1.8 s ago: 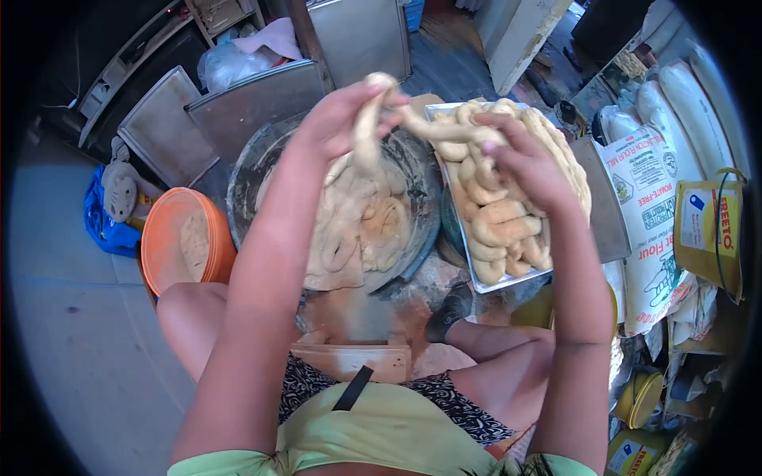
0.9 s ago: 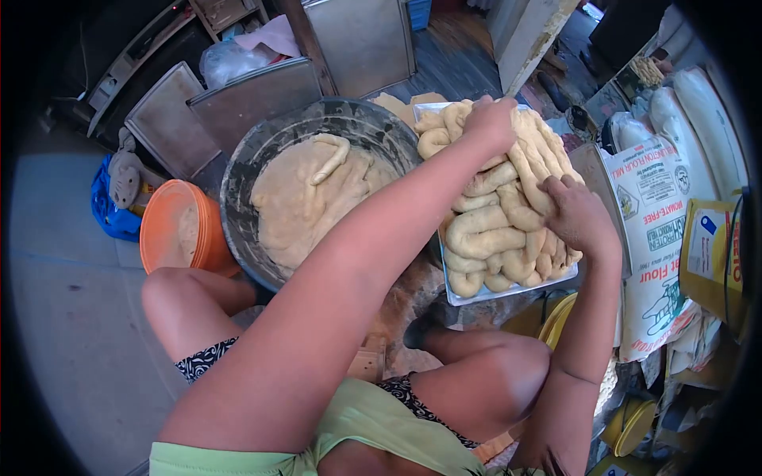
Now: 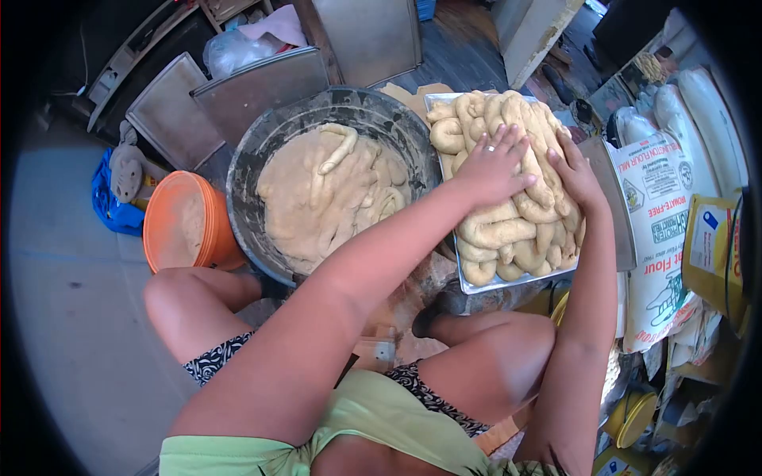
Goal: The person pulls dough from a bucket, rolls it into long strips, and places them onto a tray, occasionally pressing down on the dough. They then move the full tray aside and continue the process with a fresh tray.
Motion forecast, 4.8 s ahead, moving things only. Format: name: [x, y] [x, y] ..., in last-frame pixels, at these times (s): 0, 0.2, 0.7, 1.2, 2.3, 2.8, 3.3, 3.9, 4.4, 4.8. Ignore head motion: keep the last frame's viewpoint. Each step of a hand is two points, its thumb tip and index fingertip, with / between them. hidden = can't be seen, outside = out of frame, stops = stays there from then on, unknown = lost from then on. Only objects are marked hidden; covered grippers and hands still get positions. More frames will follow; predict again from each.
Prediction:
metal tray piled with dough strips: [506, 193] [506, 193] [506, 194] [511, 201] [510, 202] [512, 200] [493, 212] [508, 252] [533, 272] [544, 274]
long thick dough strip: [533, 173] [533, 173] [533, 173] [533, 173] [533, 173] [536, 162] [522, 200] [523, 244] [568, 278] [569, 281]
left hand: [530, 175]/[524, 135] [456, 166]/[445, 157] [451, 233]/[470, 246] [462, 262]/[486, 277] [388, 212]/[403, 224] [454, 86]/[446, 100] [399, 138]/[394, 152] [425, 165]/[424, 176] [466, 206]/[444, 200] [472, 220]/[463, 214]
right hand: [554, 150]/[565, 132] [627, 228]/[631, 228] [554, 263]/[549, 257] [562, 264]/[557, 264] [629, 241]/[626, 241] [576, 263]/[564, 257] [572, 258]/[565, 246] [585, 300]/[579, 290] [602, 311]/[597, 300] [608, 321]/[603, 311]

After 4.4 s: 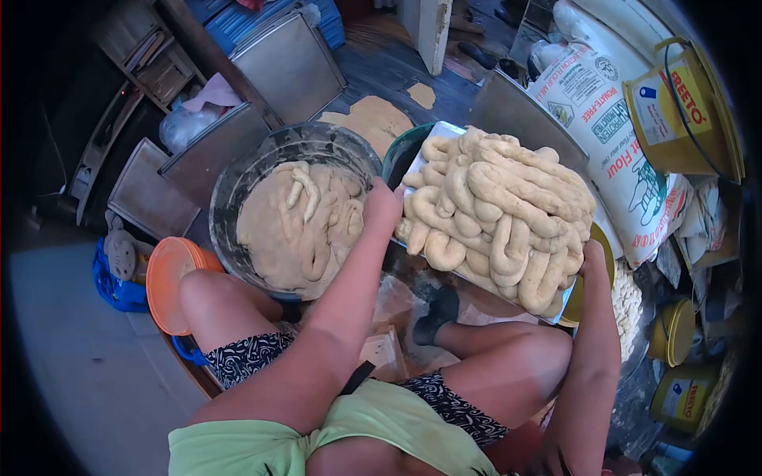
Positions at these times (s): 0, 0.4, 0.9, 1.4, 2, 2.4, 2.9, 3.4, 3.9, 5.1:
metal tray piled with dough strips: [494, 220] [507, 220] [540, 250] [563, 262] [567, 266] [570, 273] [570, 267] [568, 263] [568, 262] [570, 273]
long thick dough strip: [512, 202] [519, 207] [571, 254] [600, 262] [600, 271] [605, 284] hidden hidden hidden hidden
left hand: [402, 183]/[384, 186] [413, 193]/[406, 192] [443, 233]/[454, 237] [484, 245]/[492, 250] [487, 253]/[492, 262] [495, 270]/[485, 277] [486, 265]/[484, 268] [415, 246]/[420, 248] [411, 246]/[416, 248] [332, 227]/[339, 227]
right hand: [585, 233]/[576, 225] [596, 240]/[589, 234] [617, 285]/[611, 278] [621, 300]/[613, 294] [622, 310]/[613, 307] [622, 310]/[613, 310] [607, 192]/[612, 191] [563, 190]/[565, 188] [576, 182]/[573, 178] [510, 280]/[503, 260]

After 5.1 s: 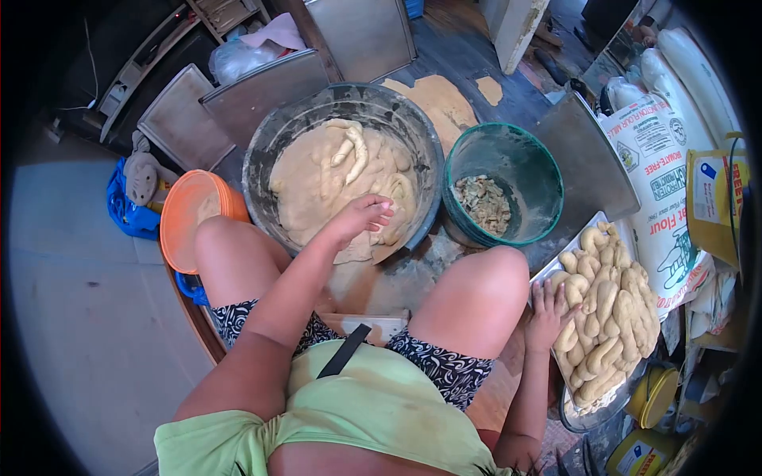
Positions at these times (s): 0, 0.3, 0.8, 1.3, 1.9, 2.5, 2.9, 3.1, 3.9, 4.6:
metal tray piled with dough strips: [594, 312] [600, 314] [619, 302] stops
fresh metal baking tray: [577, 167] [577, 167] [585, 170] [587, 167] [588, 172] [590, 73] [550, 91] [502, 126] [514, 143] [506, 139]
green plastic bucket: [501, 187] [501, 187] [501, 187] [501, 187] [501, 187] [502, 161] [488, 139] [454, 153] stops
left hand: [387, 202]/[391, 203] [307, 184]/[314, 177] [272, 215]/[272, 201] [283, 202]/[285, 187] [363, 205]/[366, 200] [474, 172]/[468, 176] [475, 138]/[460, 148] [449, 168]/[441, 175] [357, 218]/[358, 216] [338, 197]/[338, 190]
right hand: [539, 302]/[539, 280] [535, 295]/[548, 266] [566, 132]/[585, 119] [603, 156]/[617, 145] [608, 144]/[619, 149] [672, 105]/[681, 120] [635, 152]/[631, 155] [576, 175]/[571, 175] [548, 215]/[543, 212] [392, 167]/[383, 142]

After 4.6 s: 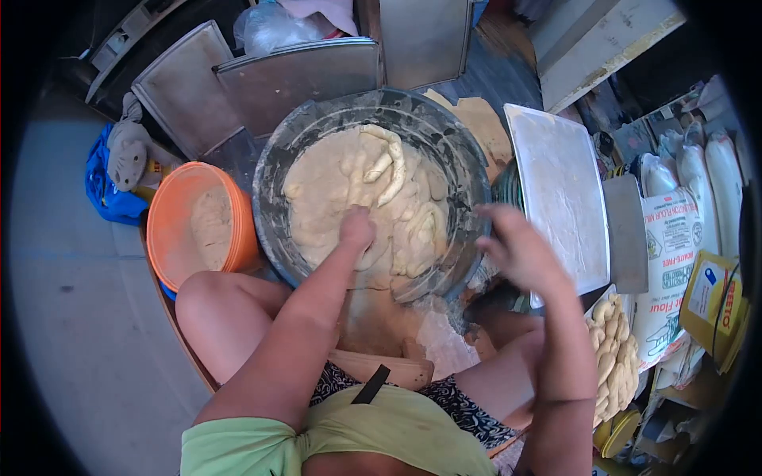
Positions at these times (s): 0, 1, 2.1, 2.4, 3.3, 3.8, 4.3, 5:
long twisted dough strip: [423, 232] [419, 252] [364, 217] [358, 229] [547, 210] [537, 219] [537, 212] [533, 185]
left hand: [369, 221]/[368, 212] [399, 273]/[400, 261] [328, 201]/[312, 190] [349, 247]/[335, 223] [536, 123]/[543, 116] [538, 146]/[535, 127] [522, 123]/[508, 96] [384, 218]/[370, 198]
right hand: [490, 250]/[486, 217] [462, 250]/[458, 227] [405, 225]/[413, 200] [376, 249]/[374, 223] [556, 259]/[554, 226] [555, 277]/[545, 240] [542, 223]/[555, 199] [494, 169]/[504, 129]

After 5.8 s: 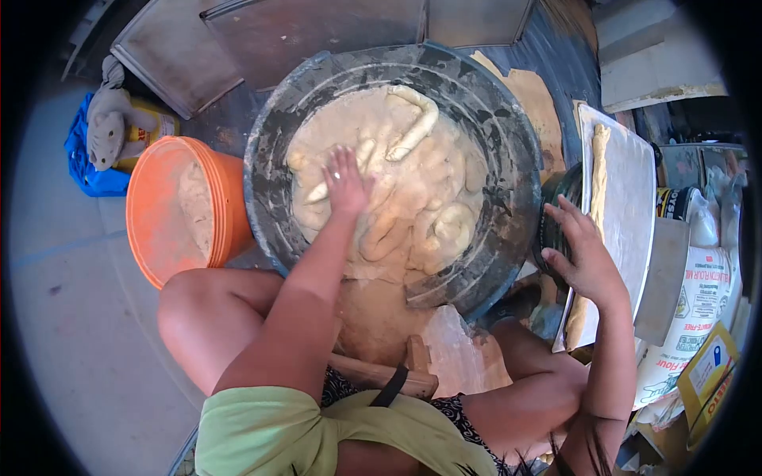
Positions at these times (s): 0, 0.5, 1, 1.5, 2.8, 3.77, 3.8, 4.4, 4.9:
short dough strip: [337, 176] [347, 188] [358, 195] [589, 275] [598, 263] stops
medium dough strip: [424, 119] [424, 119] [424, 119] hidden [427, 116] [349, 158] [358, 164] [366, 173] [378, 163]
left hand: [371, 169]/[346, 143] [389, 205]/[367, 179] [370, 220]/[349, 210] [591, 293]/[596, 260] [415, 151]/[406, 131] [368, 147]/[335, 145] [386, 158]/[352, 149] [399, 204]/[366, 197] [420, 151]/[402, 125]
right hand: [550, 252]/[552, 207] [551, 255]/[553, 210] [564, 286]/[571, 234] [581, 333]/[588, 284] [549, 306]/[546, 268] [555, 291]/[555, 253] [552, 292]/[551, 253] [535, 304]/[533, 262] [535, 301]/[534, 259]

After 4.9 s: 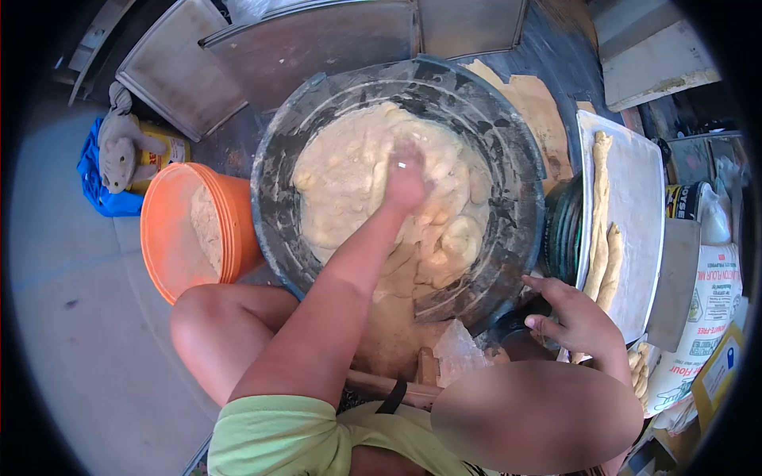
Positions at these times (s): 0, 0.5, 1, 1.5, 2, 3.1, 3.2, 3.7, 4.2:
medium dough strip: [381, 181] [418, 189] [651, 244] [613, 296] [618, 262] stops
thick pale dough strip: [460, 240] [460, 240] [460, 240] [460, 240] [460, 240] [462, 247] [455, 255] [422, 241] [379, 232]
left hand: [421, 167]/[403, 142] [425, 171]/[424, 165] [699, 148]/[682, 141] [634, 266]/[641, 240] [498, 236]/[489, 216] [465, 271]/[453, 256] [463, 258]/[450, 252] [426, 245]/[429, 232] [354, 231]/[369, 205]
right hand: [533, 318]/[532, 275] [531, 319]/[539, 266] [642, 320]/[644, 282] [612, 327]/[616, 302] [614, 273]/[638, 246] [522, 320]/[526, 278] [524, 321]/[528, 277] [477, 260]/[488, 222] [396, 285]/[400, 243]

